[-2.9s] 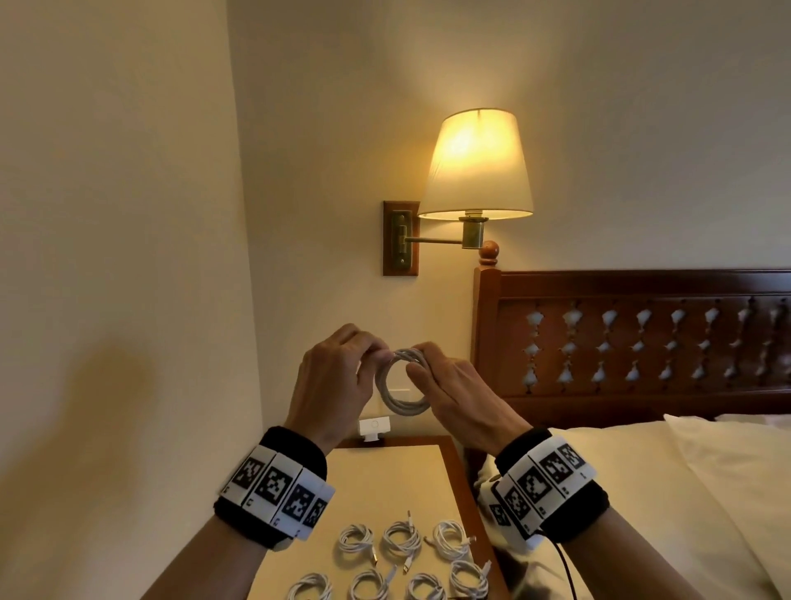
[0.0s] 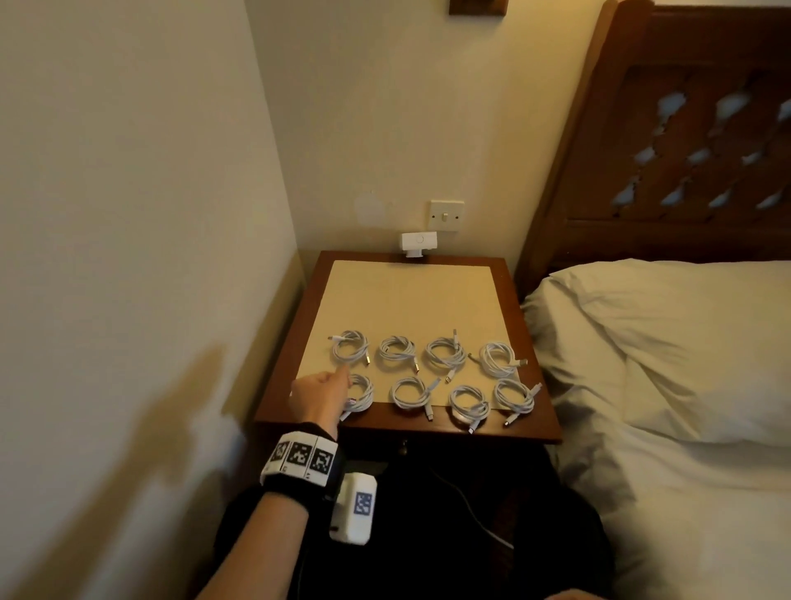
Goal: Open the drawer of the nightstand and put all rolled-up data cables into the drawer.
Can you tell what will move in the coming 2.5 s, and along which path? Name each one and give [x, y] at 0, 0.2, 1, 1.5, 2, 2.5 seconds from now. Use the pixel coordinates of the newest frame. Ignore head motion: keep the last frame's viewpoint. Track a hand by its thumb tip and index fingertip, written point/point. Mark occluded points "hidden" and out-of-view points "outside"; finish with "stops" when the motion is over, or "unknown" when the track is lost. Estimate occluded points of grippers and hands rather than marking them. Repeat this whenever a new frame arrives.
wooden nightstand drawer: [404, 443] [404, 443] [403, 472] [403, 494] [399, 515] outside

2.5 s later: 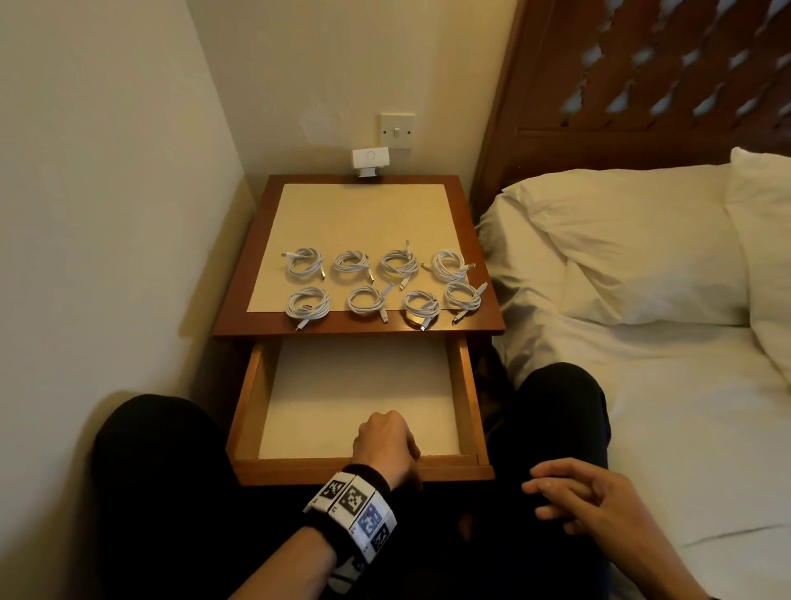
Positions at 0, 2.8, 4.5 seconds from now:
left hand: [422, 472]/[417, 456] [413, 331]/[414, 343] [374, 358]/[373, 368]
right hand: [549, 481]/[530, 472] [542, 482]/[530, 475] [546, 512]/[529, 489]

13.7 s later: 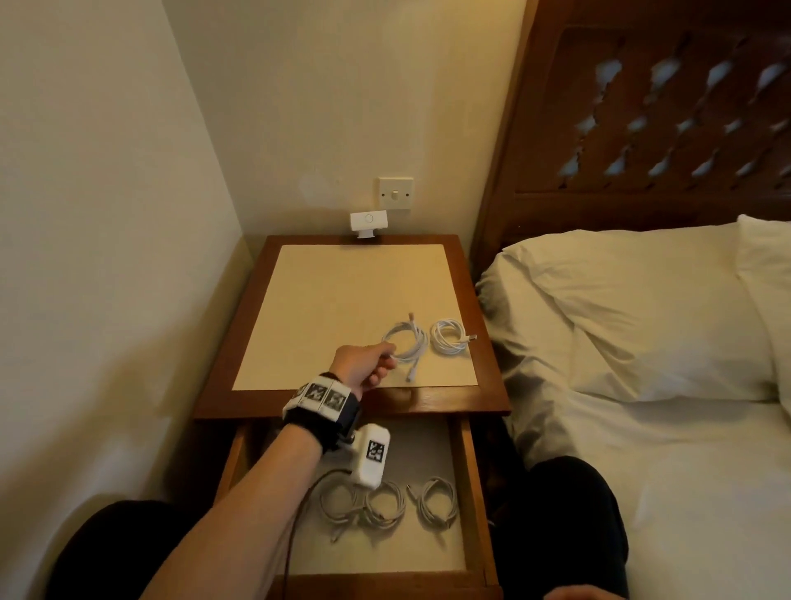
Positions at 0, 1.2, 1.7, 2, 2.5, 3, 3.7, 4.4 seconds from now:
coiled white data cable: [450, 336] [450, 336] [442, 378] [437, 405] [428, 455] [428, 439] [413, 472] [413, 472]
wooden nightstand drawer: [352, 586] [352, 586] [352, 586] [352, 586] [352, 586] [352, 586] [352, 586] [349, 548]

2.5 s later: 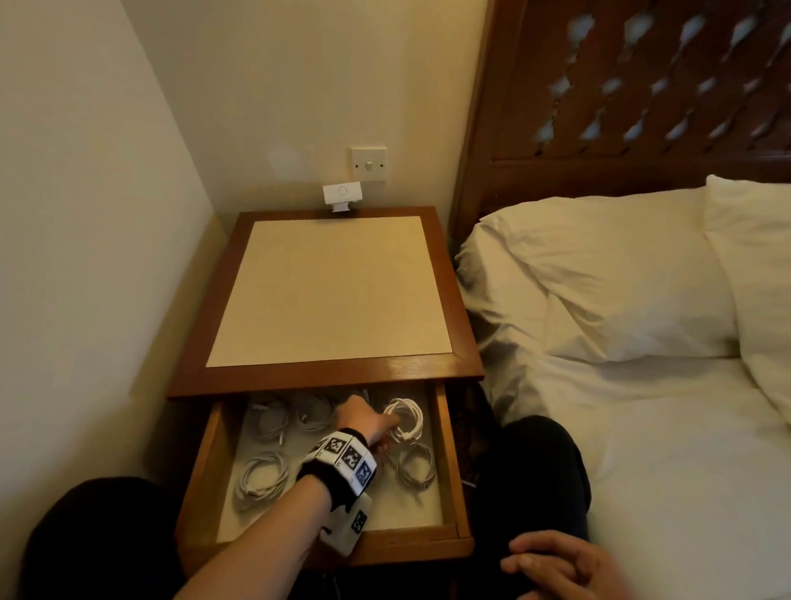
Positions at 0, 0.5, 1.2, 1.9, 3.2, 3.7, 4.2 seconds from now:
coiled white data cable: [403, 419] [403, 405] [379, 430] [379, 430] hidden hidden hidden
wooden nightstand drawer: [324, 550] [324, 550] [324, 550] [327, 509] [332, 425] [337, 397] [334, 395]
left hand: [400, 419]/[382, 429] [395, 409]/[388, 419] [381, 545]/[375, 513] [376, 520]/[378, 489] [330, 453]/[329, 447] [321, 398]/[323, 406] [345, 400]/[344, 412]
right hand: outside/[503, 564] outside/[507, 572] [525, 561]/[511, 552] outside/[514, 563] [501, 585]/[503, 561] outside/[504, 571] [523, 568]/[511, 556]

